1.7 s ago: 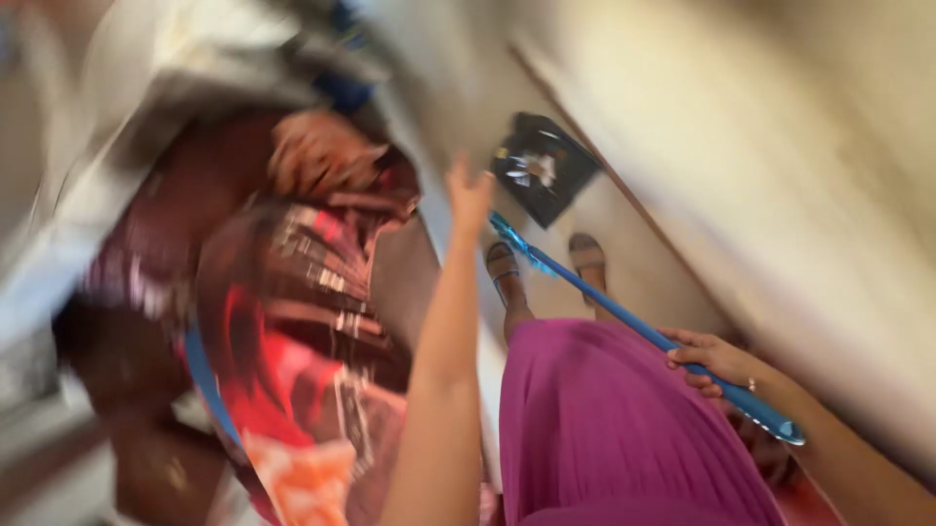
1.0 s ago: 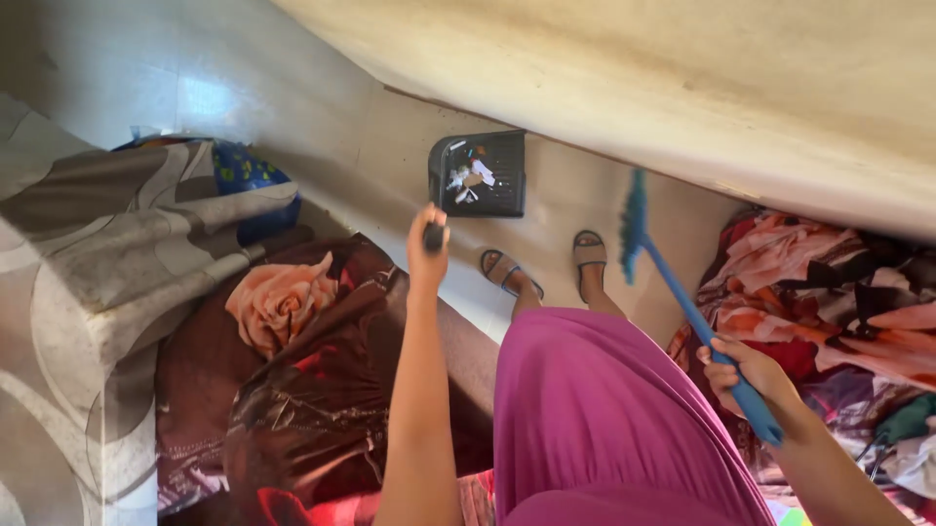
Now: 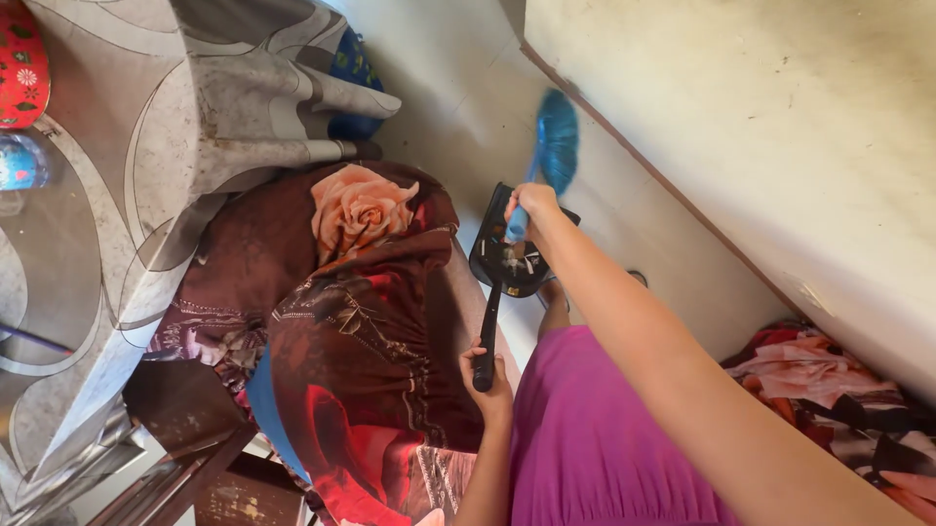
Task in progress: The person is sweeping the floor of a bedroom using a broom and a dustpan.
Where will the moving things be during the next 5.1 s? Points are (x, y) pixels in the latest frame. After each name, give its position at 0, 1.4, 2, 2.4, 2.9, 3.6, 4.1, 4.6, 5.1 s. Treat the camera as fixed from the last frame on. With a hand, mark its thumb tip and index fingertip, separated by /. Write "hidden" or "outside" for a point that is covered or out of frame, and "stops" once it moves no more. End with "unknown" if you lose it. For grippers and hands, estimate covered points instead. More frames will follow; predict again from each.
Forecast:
blue broom: (541, 158) (507, 72) (531, 161) (466, 133) (453, 135) (462, 148) (503, 139) (522, 193) (516, 93)
black long-handled dustpan: (505, 256) (523, 226) (514, 229) (518, 227) (521, 219) (525, 228) (524, 238) (524, 255) (531, 265)
left hand: (499, 356)/(485, 350) (562, 322)/(549, 323) (556, 327)/(543, 328) (556, 323)/(544, 326) (560, 322)/(547, 324) (564, 327)/(549, 331) (561, 343)/(546, 346) (565, 358)/(552, 360) (579, 380)/(566, 380)
right hand: (516, 190)/(514, 199) (587, 137)/(574, 108) (616, 201)/(596, 178) (543, 158)/(517, 141) (555, 170)/(519, 153) (557, 170)/(522, 161) (649, 191)/(609, 174) (633, 222)/(602, 212) (591, 136)/(570, 108)

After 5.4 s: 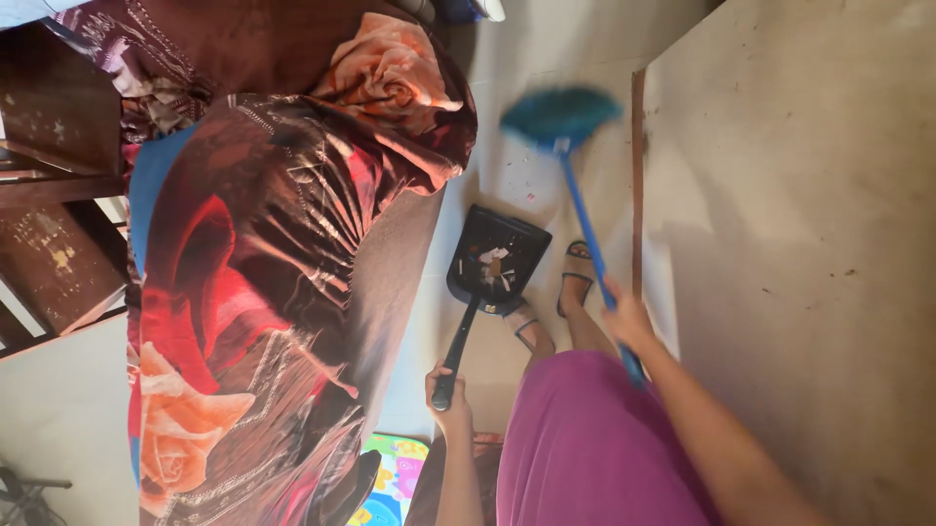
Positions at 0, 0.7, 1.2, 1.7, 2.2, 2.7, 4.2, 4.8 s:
blue broom: (578, 205) (604, 230) (601, 249) (593, 313) (561, 252) (599, 291) (581, 300) (576, 333)
black long-handled dustpan: (494, 263) (498, 293) (504, 310) (502, 319) (487, 308) (485, 306) (472, 318) (476, 327)
left hand: (460, 377)/(449, 371) (451, 396)/(441, 389) (450, 397)/(440, 391) (450, 398)/(441, 392) (447, 382)/(437, 376) (465, 368)/(457, 364) (463, 372)/(453, 367) (466, 416)/(457, 413)
right hand: (608, 302)/(607, 272) (609, 325)/(621, 296) (605, 351)/(613, 321) (593, 408)/(607, 379) (565, 324)/(576, 294) (613, 394)/(622, 358) (628, 399)/(627, 356) (640, 435)/(637, 392)

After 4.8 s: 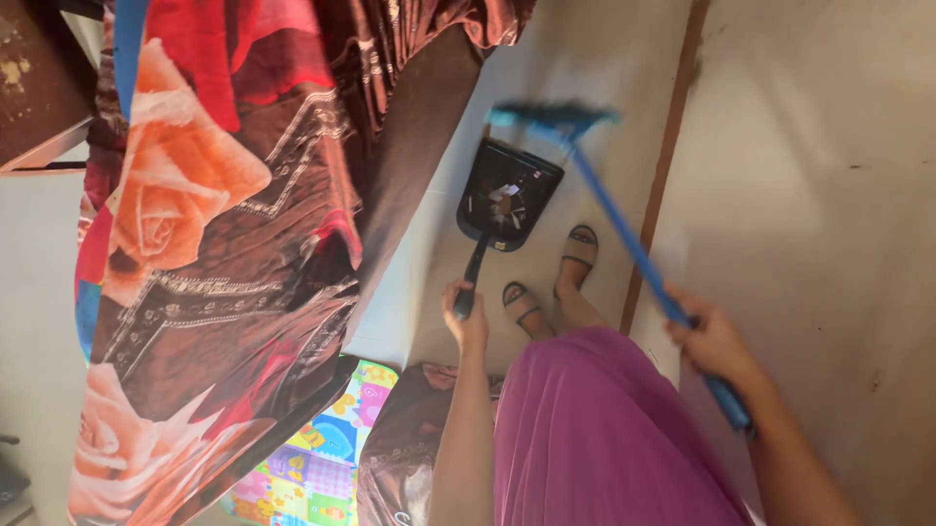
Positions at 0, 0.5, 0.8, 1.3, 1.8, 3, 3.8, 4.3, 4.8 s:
blue broom: (614, 219) (530, 186) (576, 220) (644, 177) (610, 223) (527, 355) (524, 360) (506, 349) (526, 276)
black long-handled dustpan: (506, 199) (482, 248) (472, 264) (468, 272) (446, 299) (450, 311) (433, 331) (428, 347) (421, 360)
left hand: (477, 295)/(469, 289) (448, 362)/(435, 361) (442, 367)/(431, 365) (434, 373)/(426, 367) (417, 378)/(410, 370) (442, 360)/(436, 354) (425, 394)/(420, 393) (435, 394)/(428, 392) (410, 444)/(399, 443)
right hand: (667, 325)/(667, 287) (575, 259)/(563, 228) (648, 314)/(633, 279) (676, 275)/(683, 237) (627, 297)/(636, 265) (578, 422)/(571, 389) (595, 435)/(585, 397) (555, 417)/(546, 384) (582, 356)/(576, 318)

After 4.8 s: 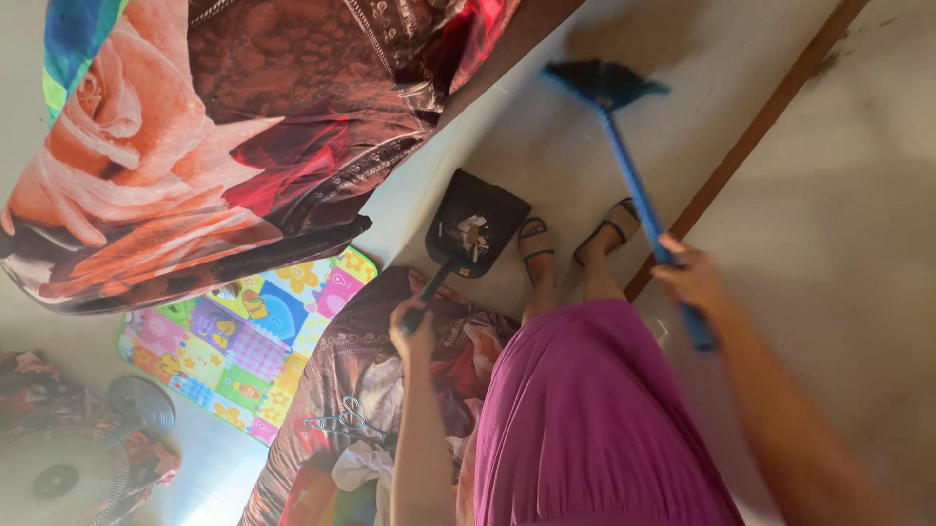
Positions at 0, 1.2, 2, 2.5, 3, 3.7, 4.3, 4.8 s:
blue broom: (630, 175) (481, 220) (633, 178) (664, 173) (748, 106) (854, 62) (757, 197) (872, 16)
black long-handled dustpan: (474, 228) (459, 288) (474, 289) (500, 259) (572, 170) (635, 115) (640, 94) (639, 70)
left hand: (429, 311)/(420, 305) (464, 400)/(450, 398) (441, 402)/(430, 399) (456, 364)/(446, 358) (498, 288)/(489, 280) (536, 228)/(530, 216) (522, 171)/(519, 157) (511, 148)/(508, 134)
right hand: (658, 274)/(663, 237) (545, 258)/(522, 235) (789, 242)/(737, 214) (773, 225)/(733, 201) (887, 199)/(843, 163) (854, 193)/(863, 163) (739, 293)/(750, 276) (819, 105)/(836, 89)

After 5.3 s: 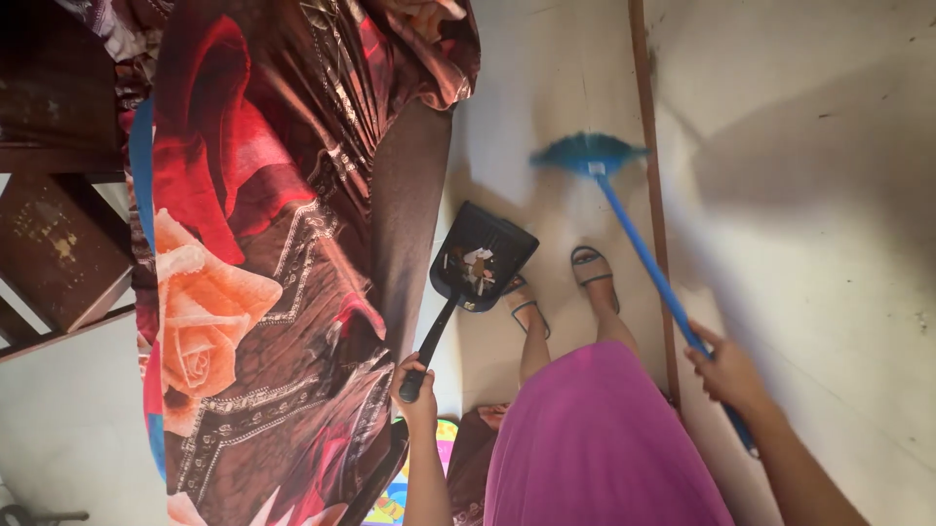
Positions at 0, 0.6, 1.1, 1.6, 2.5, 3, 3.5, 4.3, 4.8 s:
blue broom: (643, 256) (567, 83) (628, 264) (590, 308) (623, 376) (579, 405) (541, 398) (537, 396) (515, 386)
black long-handled dustpan: (478, 262) (492, 260) (506, 292) (507, 298) (501, 312) (482, 325) (464, 345) (441, 367) (435, 390)
left hand: (432, 373)/(422, 369) (475, 397)/(465, 394) (466, 391)/(459, 383) (480, 355)/(479, 347) (457, 386)/(452, 378) (449, 394)/(446, 388) (447, 401)/(444, 394) (436, 434)/(429, 430) (449, 446)/(439, 444)
right hand: (686, 349)/(691, 322) (599, 150)/(586, 128) (701, 368)/(683, 332) (608, 388)/(616, 363) (668, 506)/(673, 459) (622, 510)/(626, 462) (591, 484)/(585, 442) (616, 476)/(601, 433) (582, 446)/(563, 410)

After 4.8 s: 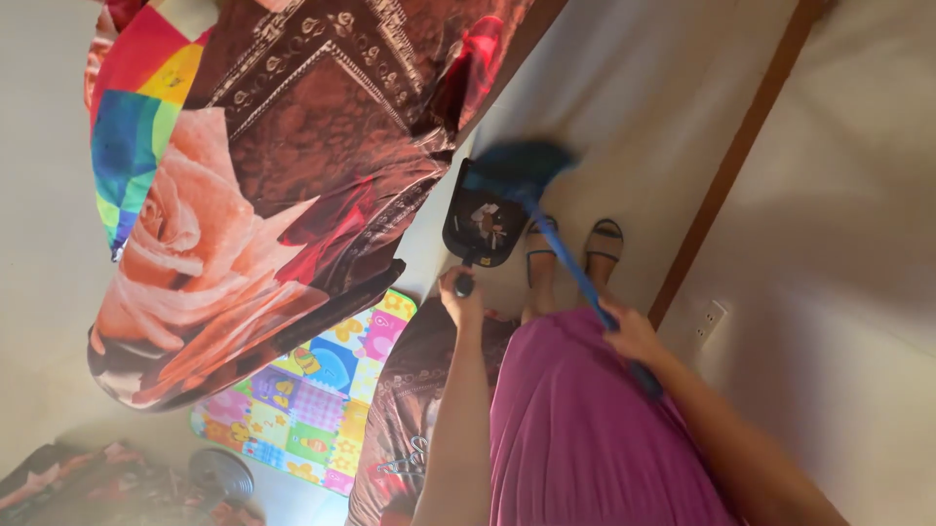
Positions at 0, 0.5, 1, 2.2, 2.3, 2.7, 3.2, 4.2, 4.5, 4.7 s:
blue broom: (562, 254) (641, 146) (636, 226) (504, 266) (527, 247) (626, 183) (677, 127) (546, 327) (639, 236) (557, 279)
black long-handled dustpan: (486, 216) (481, 231) (483, 232) (509, 331) (510, 332) (509, 316) (501, 267) (454, 292) (447, 295) (437, 306)
left hand: (473, 280)/(466, 273) (452, 313)/(444, 310) (460, 337)/(448, 333) (551, 431)/(540, 438) (552, 432)/(540, 439) (532, 420)/(522, 424) (503, 341)/(498, 337) (458, 343)/(456, 338) (408, 384)/(399, 381) (430, 362)/(425, 356)
right hand: (610, 333)/(602, 295) (655, 234)/(661, 200) (714, 341)/(707, 300) (564, 257)/(600, 257) (597, 238)/(640, 241) (782, 203)/(768, 191) (708, 211)/(720, 202) (617, 404)/(603, 364) (692, 336)/(691, 294) (586, 353)/(596, 319)

